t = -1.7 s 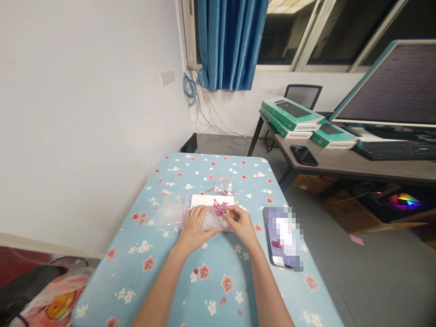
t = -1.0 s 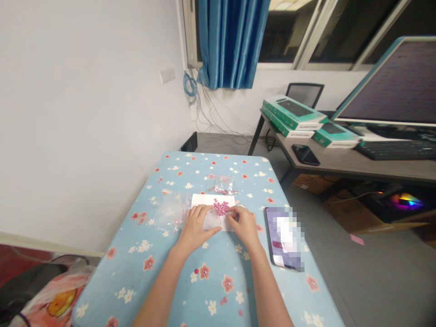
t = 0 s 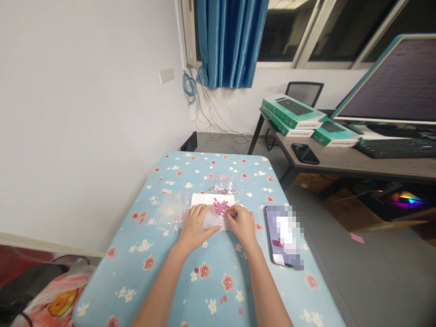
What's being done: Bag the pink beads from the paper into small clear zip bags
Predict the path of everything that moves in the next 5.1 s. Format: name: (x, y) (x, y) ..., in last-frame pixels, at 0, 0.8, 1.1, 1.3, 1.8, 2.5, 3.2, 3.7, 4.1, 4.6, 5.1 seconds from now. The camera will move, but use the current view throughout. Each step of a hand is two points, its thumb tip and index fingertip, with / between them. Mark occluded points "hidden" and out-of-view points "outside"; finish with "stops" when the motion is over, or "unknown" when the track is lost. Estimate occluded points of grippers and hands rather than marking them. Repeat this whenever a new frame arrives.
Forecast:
right hand: (230, 213)/(227, 213) (227, 212)/(226, 213) (220, 216)/(219, 217) (220, 216)/(218, 217) (226, 215)/(226, 217) (224, 214)/(224, 216) (220, 217)/(219, 216) (228, 213)/(226, 213) (227, 213)/(225, 214) (220, 214)/(220, 215) (222, 214)/(220, 214)

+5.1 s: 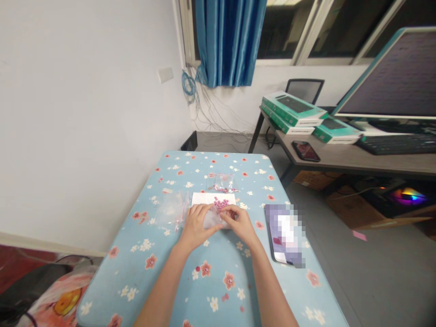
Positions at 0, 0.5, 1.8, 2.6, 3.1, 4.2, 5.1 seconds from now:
small clear zip bag: (211, 218) (211, 218) (211, 218) (206, 213) stops
left hand: (220, 225)/(215, 206) (219, 226)/(215, 206) (219, 226)/(214, 207) (214, 217)/(207, 204) (211, 212)/(203, 200) stops
right hand: (223, 213)/(221, 212) (232, 208)/(229, 206) (224, 210)/(224, 210) (221, 213)/(219, 211) (218, 211)/(216, 206) (219, 213)/(217, 212) (219, 214)/(217, 213)

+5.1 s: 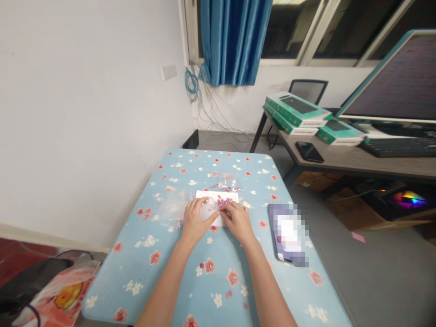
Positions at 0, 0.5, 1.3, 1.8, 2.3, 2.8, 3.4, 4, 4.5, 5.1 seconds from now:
small clear zip bag: (209, 209) (211, 210) (217, 214) (213, 211) (221, 222) stops
left hand: (216, 211)/(209, 200) (218, 213)/(211, 201) (223, 220)/(217, 204) (208, 203)/(214, 199) (216, 205)/(219, 209) (222, 210)/(217, 211) (221, 211)/(218, 210) (221, 211)/(220, 212) stops
right hand: (223, 212)/(221, 212) (223, 210)/(222, 210) (225, 208)/(225, 206) (230, 204)/(228, 210) (225, 208)/(225, 209) stops

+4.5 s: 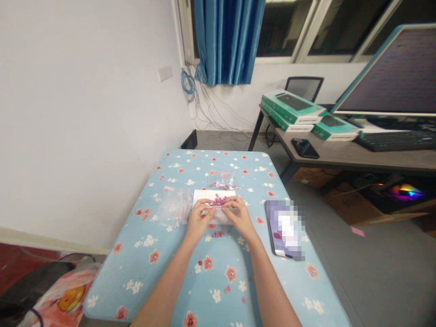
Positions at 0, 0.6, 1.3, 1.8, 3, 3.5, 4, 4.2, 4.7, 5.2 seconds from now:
small clear zip bag: (217, 221) (218, 221) (220, 218) (219, 222) (228, 181) (224, 177) stops
left hand: (216, 208)/(216, 212) (216, 209)/(216, 212) (211, 205)/(217, 207) (217, 209)/(218, 209) (208, 203)/(209, 202) (211, 205)/(212, 205) (214, 207)/(214, 207) (215, 209)/(215, 209) (223, 217)/(224, 218) (182, 204)/(181, 189)
right hand: (222, 208)/(222, 210) (223, 208)/(223, 210) (227, 206)/(227, 209) (225, 208)/(226, 210) (234, 184)/(236, 185) (230, 180)/(232, 176) (241, 194)/(241, 192) (245, 197)/(243, 195) stops

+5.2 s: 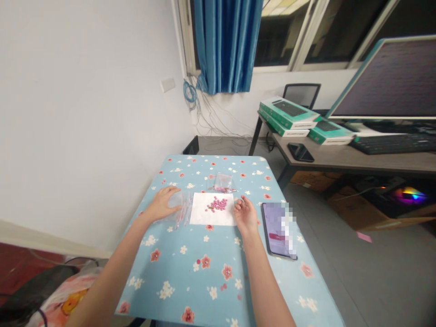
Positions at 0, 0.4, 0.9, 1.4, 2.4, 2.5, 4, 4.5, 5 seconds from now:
small clear zip bag: (175, 207) (176, 206) (178, 202) (199, 205) (202, 212) (203, 212) (205, 215) stops
left hand: (182, 205)/(181, 191) (181, 205)/(179, 190) (183, 202)/(180, 186) (210, 209)/(205, 192) (209, 218)/(208, 202) (209, 219)/(208, 202) (212, 224)/(209, 208) (214, 224)/(212, 208) (215, 224)/(213, 209)
right hand: (243, 197)/(243, 198) (245, 198)/(244, 198) (243, 198)/(242, 198) (225, 209)/(225, 208) (217, 211)/(216, 211) (217, 210)/(217, 211) (216, 214)/(215, 214) (216, 210)/(215, 210) (225, 207)/(223, 206)

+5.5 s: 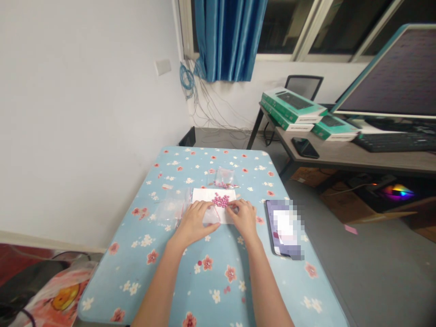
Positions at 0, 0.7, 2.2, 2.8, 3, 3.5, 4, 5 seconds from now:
right hand: (229, 206)/(228, 206) (225, 206)/(225, 206) (226, 207)/(226, 209) (221, 208)/(221, 209) (219, 210)/(218, 211) (219, 211)/(218, 211) (230, 205)/(228, 201) (234, 203)/(232, 200)

